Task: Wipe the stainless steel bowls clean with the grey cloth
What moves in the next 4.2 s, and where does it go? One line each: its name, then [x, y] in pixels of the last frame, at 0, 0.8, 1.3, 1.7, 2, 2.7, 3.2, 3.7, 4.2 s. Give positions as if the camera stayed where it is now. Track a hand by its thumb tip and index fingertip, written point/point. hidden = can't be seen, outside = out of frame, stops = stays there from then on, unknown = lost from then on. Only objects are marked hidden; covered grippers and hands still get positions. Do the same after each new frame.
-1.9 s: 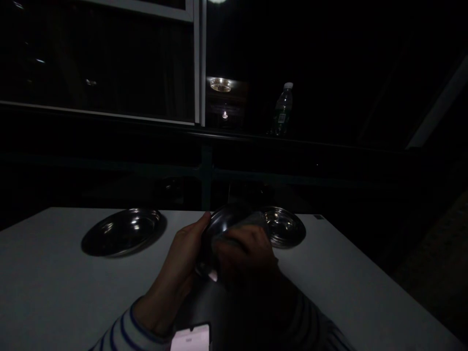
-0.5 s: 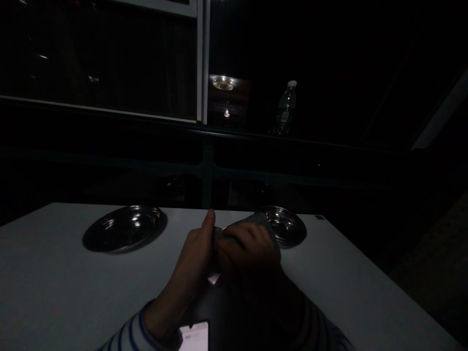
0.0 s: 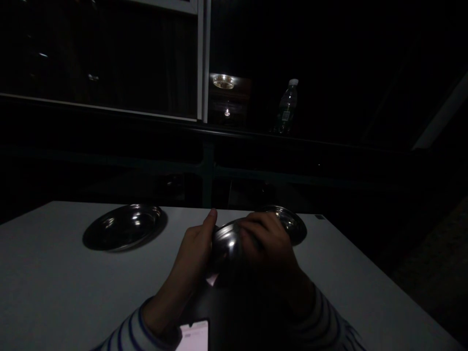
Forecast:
stainless steel bowl: [234, 253] [232, 247] [229, 239] [231, 240] [232, 241] [230, 243] [230, 247] [227, 243] [230, 247]
grey cloth: [254, 240] [259, 241] [266, 236] [255, 240] [255, 239] [251, 238] [248, 220] [243, 221] [248, 242]
left hand: [219, 210]/[217, 243] [216, 207]/[210, 241] [205, 203]/[206, 238] [211, 207]/[208, 242] [212, 207]/[212, 241] [212, 208]/[220, 237] [223, 219]/[231, 230] [215, 217]/[224, 225] [222, 214]/[224, 233]
right hand: [239, 234]/[233, 229] [246, 229]/[240, 223] [262, 222]/[255, 216] [250, 228]/[243, 220] [248, 227]/[240, 218] [239, 235]/[232, 226] [231, 241]/[225, 231] [228, 246]/[221, 235] [244, 233]/[236, 222]

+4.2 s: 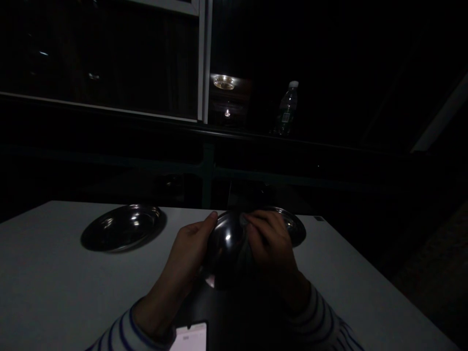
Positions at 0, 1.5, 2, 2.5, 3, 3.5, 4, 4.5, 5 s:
stainless steel bowl: [230, 249] [232, 248] [230, 248] [230, 248] [236, 244] [232, 242] [230, 240] [231, 234] [229, 233]
grey cloth: [248, 244] [250, 242] [249, 238] [248, 228] [260, 240] [254, 241] [240, 236] [245, 223] [242, 228]
left hand: [221, 215]/[223, 235] [214, 212]/[212, 242] [211, 209]/[212, 240] [216, 211]/[214, 240] [225, 215]/[238, 225] [221, 219]/[228, 223] [213, 210]/[217, 224] stops
right hand: [244, 234]/[236, 223] [247, 229]/[238, 220] [244, 232]/[236, 222] [238, 240]/[229, 229] [264, 217]/[259, 208] [256, 221]/[250, 213] [240, 237]/[231, 220] [227, 252]/[219, 236] [244, 237]/[233, 220]

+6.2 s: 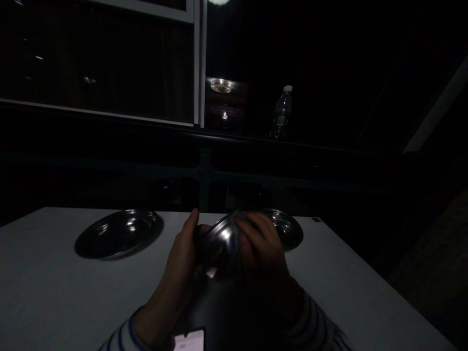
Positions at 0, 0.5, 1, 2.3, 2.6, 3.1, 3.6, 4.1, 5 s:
grey cloth: [241, 235] [243, 232] [245, 225] [244, 227] [238, 230] [236, 232] [245, 238] [238, 226] [242, 225]
left hand: [202, 211]/[210, 241] [210, 216]/[210, 240] [213, 215]/[213, 240] [217, 219]/[214, 244] [208, 216]/[205, 243] [204, 213]/[208, 240] [220, 222]/[225, 233] [218, 221]/[220, 235] [220, 221]/[217, 240]
right hand: [240, 237]/[231, 224] [238, 242]/[229, 229] [231, 250]/[222, 237] [233, 245]/[223, 233] [213, 266]/[205, 251] [209, 275]/[201, 258] [247, 230]/[237, 217] [231, 244]/[222, 230] [226, 259]/[220, 236]

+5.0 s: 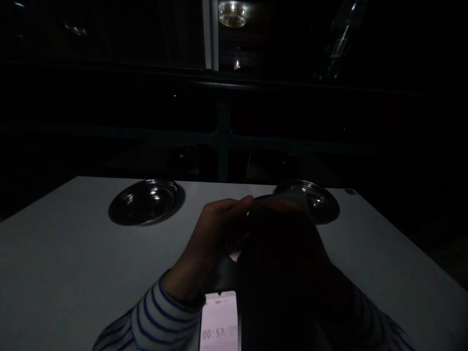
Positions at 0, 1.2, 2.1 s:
grey cloth: [281, 202] [279, 206] [282, 220]
left hand: [252, 197]/[249, 218] [244, 193]/[242, 214] [242, 191]/[242, 206]
right hand: [261, 239]/[253, 214] [259, 239]/[248, 217] [274, 219]/[263, 202]

